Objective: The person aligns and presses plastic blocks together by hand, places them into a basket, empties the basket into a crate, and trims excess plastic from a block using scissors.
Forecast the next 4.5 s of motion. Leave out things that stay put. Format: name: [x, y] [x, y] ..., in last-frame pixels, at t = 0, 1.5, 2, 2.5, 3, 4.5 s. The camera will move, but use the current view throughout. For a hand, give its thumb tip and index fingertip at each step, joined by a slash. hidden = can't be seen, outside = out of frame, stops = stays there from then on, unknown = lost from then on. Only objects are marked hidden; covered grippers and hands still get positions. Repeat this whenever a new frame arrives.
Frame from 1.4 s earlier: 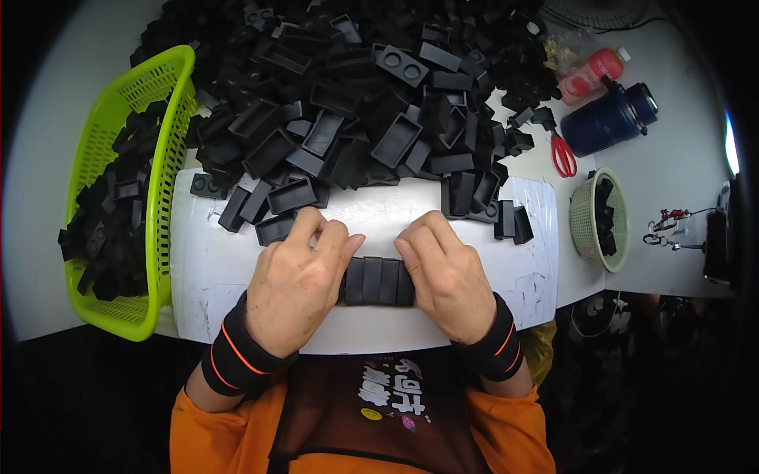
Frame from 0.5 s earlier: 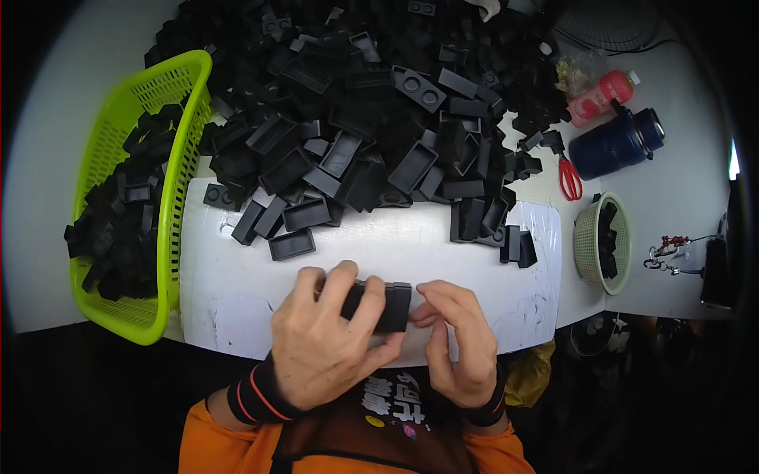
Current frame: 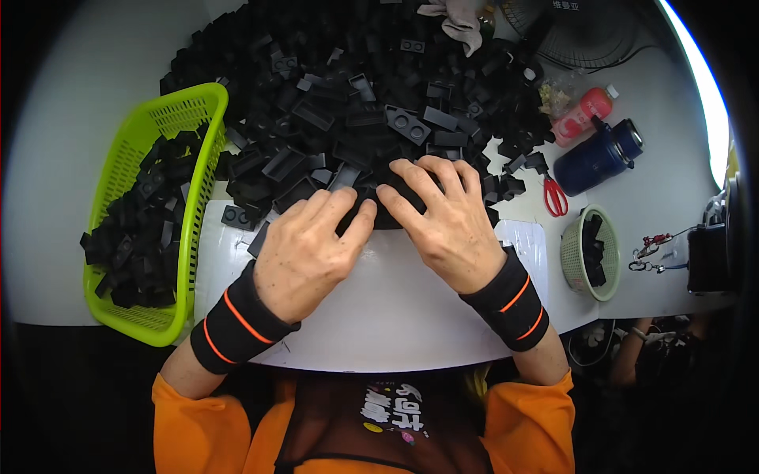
row of black plastic blocks: hidden [374, 328] [375, 327] [390, 325] [383, 342] [370, 333]
left hand: [348, 238]/[362, 205] [330, 353]/[319, 334] [355, 367]/[340, 296] [371, 363]/[371, 300] [356, 356]/[346, 337] [352, 370]/[359, 305]
right hand: [410, 216]/[390, 186] [408, 328]/[417, 310] [423, 262]/[420, 229] [407, 352]/[427, 300] [399, 356]/[401, 330] [391, 363]/[383, 306]

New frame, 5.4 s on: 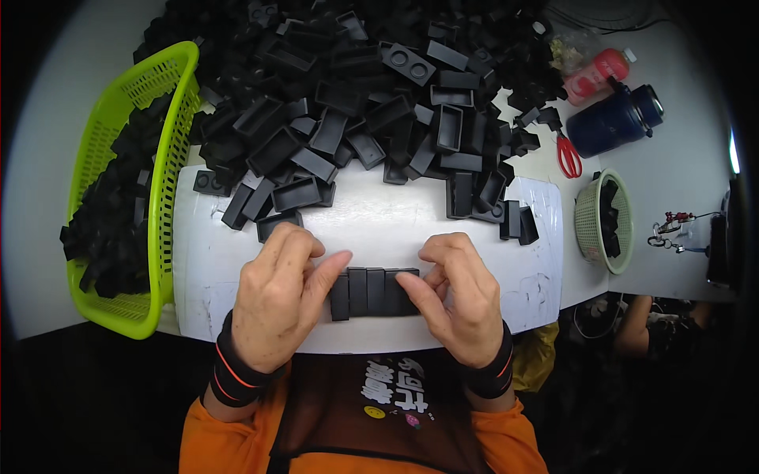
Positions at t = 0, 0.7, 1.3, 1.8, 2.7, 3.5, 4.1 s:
row of black plastic blocks: hidden hidden hidden hidden [382, 279] [365, 309] [353, 314]
left hand: [335, 255]/[313, 254] [402, 324]/[379, 257] [255, 260]/[237, 223] [329, 298]/[329, 275] [378, 321]/[381, 252] [370, 302]/[379, 242] [280, 319]/[281, 291]
right hand: [400, 277]/[419, 260] [436, 292]/[424, 254] [345, 235]/[330, 204] [400, 308]/[406, 295] [438, 194]/[419, 161] [415, 316]/[422, 278] [429, 213]/[439, 176]

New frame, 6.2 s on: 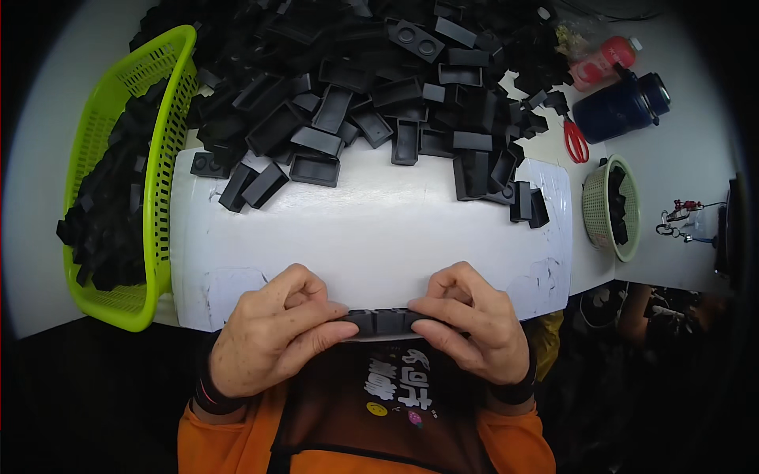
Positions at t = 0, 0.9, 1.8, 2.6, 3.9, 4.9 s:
row of black plastic blocks: [379, 321] [320, 307] [376, 302] [373, 284] hidden hidden
left hand: [347, 331]/[344, 307] [320, 335]/[319, 280] [364, 342]/[357, 288] [348, 310]/[332, 274] [265, 160]/[228, 97] [320, 279]/[322, 211]
right hand: [410, 334]/[415, 307] [400, 328]/[396, 271] [387, 336]/[391, 288] [398, 309]/[415, 274] [443, 149]/[420, 98] [564, 143]/[568, 127]

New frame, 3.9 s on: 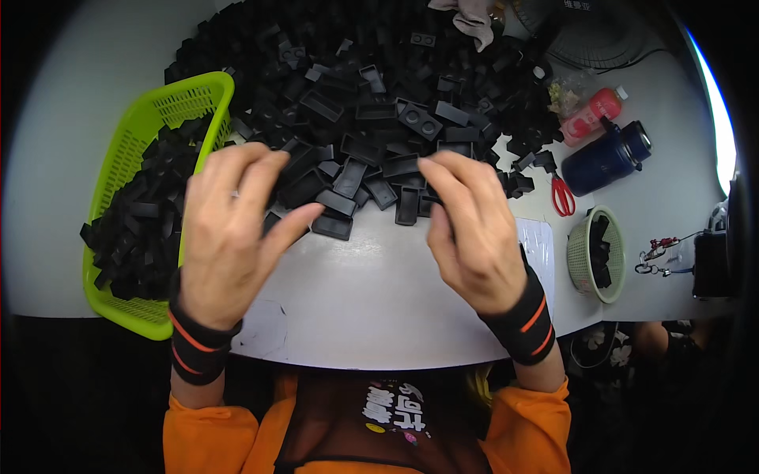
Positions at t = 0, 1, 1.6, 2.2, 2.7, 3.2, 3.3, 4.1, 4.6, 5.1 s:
red-handled scissors: [561, 193] hidden [562, 181] [483, 318] [437, 346] [566, 207] [557, 197] [552, 201] stops
black plastic block: hidden [354, 298] [356, 292] [383, 290] [400, 302] [359, 311] [335, 321] [335, 335] [348, 325] [358, 322]
black plastic block: hidden [397, 308] [397, 308] [397, 308] [397, 308] [397, 308] [397, 308] [358, 327] [385, 345] [382, 319]
left hand: [294, 211]/[269, 155] [335, 311]/[340, 258] [358, 334]/[349, 283] [391, 322]/[369, 259] [400, 331]/[388, 276] [362, 342]/[346, 283] [337, 345]/[335, 291] [349, 355]/[348, 302] [347, 350]/[348, 306] [322, 293]/[337, 257]
right hand: [440, 212]/[422, 172] [556, 197]/[560, 182] [554, 201]/[559, 192] [444, 346]/[495, 276] [399, 375]/[442, 309] [557, 212]/[567, 202] [558, 203]/[562, 196] [453, 428]/[465, 407] [388, 340]/[380, 308] [469, 221]/[463, 190]

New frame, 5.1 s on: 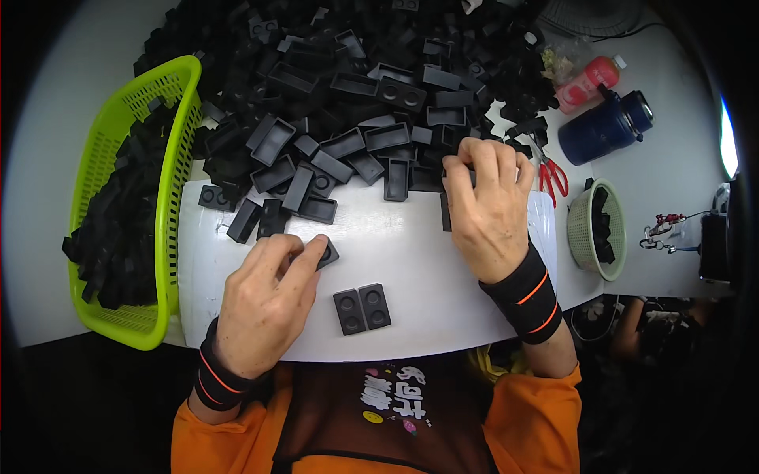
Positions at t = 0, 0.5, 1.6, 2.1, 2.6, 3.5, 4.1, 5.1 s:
row of black plastic blocks: hidden hidden [357, 312] [368, 312] [388, 311] [386, 305] [366, 318] [371, 314]
left hand: [308, 283]/[318, 244] [349, 345]/[334, 281] [362, 350]/[332, 270] [383, 347]/[366, 281] [390, 344]/[393, 295] [375, 343]/[382, 269] [330, 351]/[324, 322] [322, 324]/[324, 311]
right hand: [461, 193]/[453, 160] [427, 286]/[435, 267] [461, 220]/[461, 191] [468, 295]/[480, 268] [442, 318]/[467, 283] [417, 326]/[421, 263] [405, 342]/[408, 309] [417, 321]/[416, 299]

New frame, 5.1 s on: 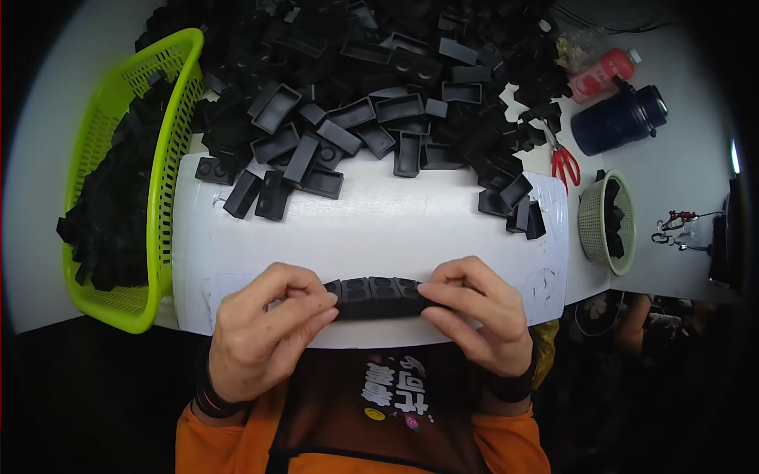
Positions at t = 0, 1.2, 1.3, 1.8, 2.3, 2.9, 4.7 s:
row of black plastic blocks: [377, 297] [314, 282] [324, 294] [374, 291] [380, 315] [375, 295] hidden
left hand: [323, 307]/[326, 292] [312, 312]/[308, 251] [313, 323]/[328, 258] [355, 322]/[358, 259] [368, 330]/[354, 299] [340, 325]/[330, 300] [365, 301]/[358, 277]
right hand: [426, 307]/[426, 282] [415, 305]/[395, 239] [428, 308]/[395, 245] [396, 322]/[396, 257] [402, 337]/[407, 300] [408, 320]/[423, 292] [397, 269]/[412, 234]

